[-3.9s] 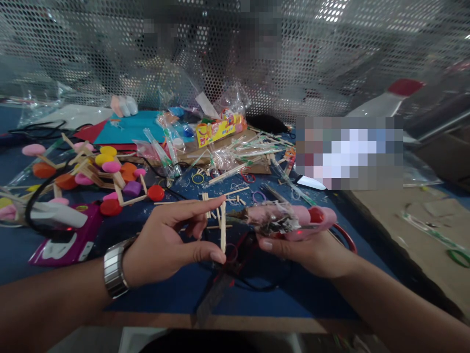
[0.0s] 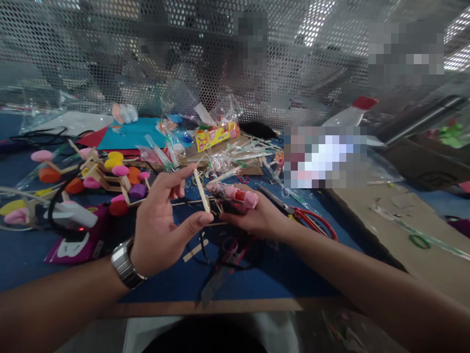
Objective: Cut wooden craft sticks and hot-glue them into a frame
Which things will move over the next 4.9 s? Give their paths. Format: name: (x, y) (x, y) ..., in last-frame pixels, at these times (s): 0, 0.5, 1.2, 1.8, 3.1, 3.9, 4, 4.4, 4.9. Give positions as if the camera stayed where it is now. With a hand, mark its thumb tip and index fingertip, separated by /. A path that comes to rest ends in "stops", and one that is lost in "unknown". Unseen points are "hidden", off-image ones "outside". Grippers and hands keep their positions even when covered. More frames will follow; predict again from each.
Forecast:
pink hot glue gun: (246, 193) (264, 182) (267, 196) (265, 201) (270, 206) (267, 207) (267, 207) (268, 207) (274, 205)
small wooden craft stick assembly: (202, 191) (207, 195) (225, 217) (231, 232) (229, 215) stops
left hand: (212, 212)/(199, 165) (215, 213)/(204, 172) (228, 243)/(227, 192) (236, 266)/(234, 207) (231, 238)/(225, 197) stops

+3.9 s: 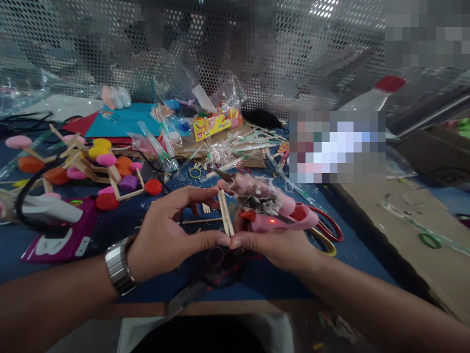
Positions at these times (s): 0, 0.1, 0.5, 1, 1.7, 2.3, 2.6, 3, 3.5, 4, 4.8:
pink hot glue gun: (270, 204) (270, 204) (271, 204) (278, 201) (279, 202) (277, 204) (274, 204) (275, 202) (277, 200) (271, 210) (272, 217)
small wooden craft stick assembly: (226, 213) (226, 213) (225, 213) (225, 212) (225, 215) (225, 217) (224, 217) (224, 217) (223, 213) (229, 232) (229, 234)
left hand: (229, 239)/(221, 192) (229, 238)/(222, 192) (227, 238)/(217, 193) (229, 238)/(219, 191) (229, 240)/(221, 193) (230, 241)/(225, 199) (230, 240)/(228, 199) (231, 240)/(229, 198) (226, 234)/(224, 196) (233, 245)/(230, 227) (235, 247)/(231, 230)
right hand: (220, 243)/(222, 207) (220, 243)/(219, 201) (223, 244)/(218, 186) (230, 233)/(224, 182) (228, 236)/(226, 183) (224, 240)/(224, 189) (222, 239)/(224, 206) unknown

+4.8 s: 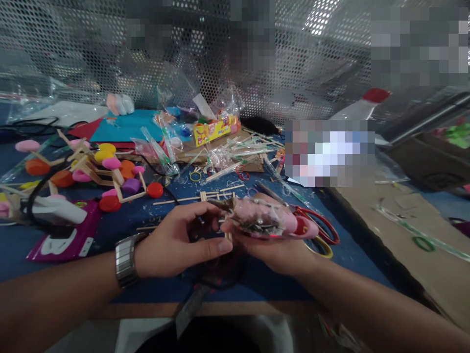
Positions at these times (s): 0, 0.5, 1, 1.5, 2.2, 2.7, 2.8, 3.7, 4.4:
pink hot glue gun: (269, 218) (270, 214) (267, 210) (264, 207) (265, 199) (272, 193) (273, 192) (280, 182) (282, 178)
small wooden craft stick assembly: (228, 234) (228, 231) (225, 225) (230, 232) (229, 233) (222, 218) (222, 217) (222, 221) (225, 226)
left hand: (234, 246)/(231, 230) (234, 246)/(230, 221) (232, 240)/(227, 222) (234, 254)/(229, 223) (232, 257)/(231, 222) (229, 236)/(224, 207) (228, 236)/(223, 206) (226, 237)/(227, 209) (230, 246)/(229, 213)
right hand: (224, 237)/(224, 228) (225, 236)/(222, 216) unknown

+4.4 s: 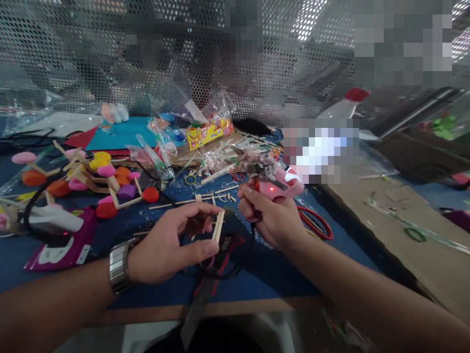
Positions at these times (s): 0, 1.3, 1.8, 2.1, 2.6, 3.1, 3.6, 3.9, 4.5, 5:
pink hot glue gun: (270, 178) (257, 199) (254, 208) (256, 202) (264, 194) (258, 205) (264, 196) (265, 189) stops
small wooden craft stick assembly: (218, 227) (220, 229) (221, 236) (217, 223) (203, 198) (205, 206) (200, 201) (198, 201) (201, 227) (208, 228)
left hand: (222, 246)/(222, 215) (224, 241)/(229, 223) (229, 248)/(221, 237) (223, 237)/(219, 221) (210, 215)/(206, 187) (211, 224)/(206, 189) (204, 218)/(206, 187) (197, 217)/(209, 188) (202, 264)/(216, 207) (208, 261)/(218, 207)
right hand: (242, 187)/(249, 187) (224, 226)/(220, 197) (220, 238)/(221, 216) (223, 225)/(222, 195) (247, 215)/(229, 196) (247, 227)/(237, 226) (251, 215)/(243, 209) (251, 204)/(244, 203) (248, 206)/(240, 200) (247, 200)/(248, 203)

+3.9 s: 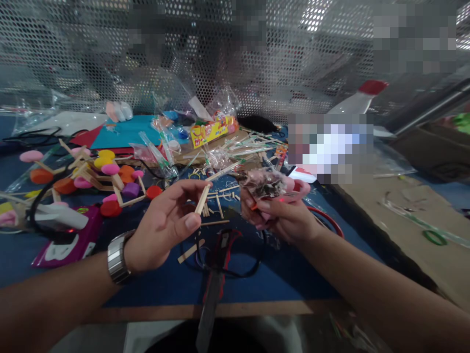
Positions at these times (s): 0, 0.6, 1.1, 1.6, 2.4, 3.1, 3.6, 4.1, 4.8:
pink hot glue gun: (272, 187) (269, 189) (271, 187) (274, 177) (270, 192) (273, 196) (299, 170) (320, 156) (274, 191)
small wooden craft stick assembly: (202, 200) (205, 227) (212, 228) (215, 227) (202, 195) (220, 205) (206, 190) (190, 179) (210, 208)
left hand: (201, 217)/(213, 187) (207, 267)/(221, 207) (213, 263)/(223, 207) (218, 260)/(226, 207) (203, 208)/(213, 183) (221, 223)/(224, 191) (202, 195)/(214, 182) (185, 182)/(196, 168) (201, 221)/(222, 197)
right hand: (257, 204)/(250, 203) (254, 206)/(245, 199) (253, 199)/(254, 202) (256, 182)/(258, 185) (252, 207)/(241, 197) (260, 212)/(244, 213) (279, 175)/(270, 178) (292, 158)/(294, 156) (269, 211)/(260, 216)

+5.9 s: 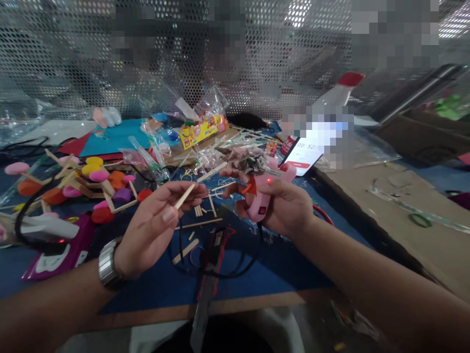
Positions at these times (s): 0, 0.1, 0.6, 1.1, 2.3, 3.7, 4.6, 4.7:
pink hot glue gun: (260, 176) (264, 171) (261, 177) (254, 203) (253, 211) stops
small wooden craft stick assembly: (185, 196) (187, 195) (189, 195) (191, 203) (194, 209) stops
left hand: (178, 207)/(196, 187) (182, 204)/(197, 185) (189, 201)/(197, 188) (194, 218)/(194, 188) (198, 228)/(195, 193) (198, 230)/(195, 194) stops
right hand: (257, 189)/(247, 182) (259, 185)/(251, 179) (253, 192)/(244, 184) (248, 225)/(232, 216) (241, 239)/(217, 221) (248, 244)/(215, 223) stops

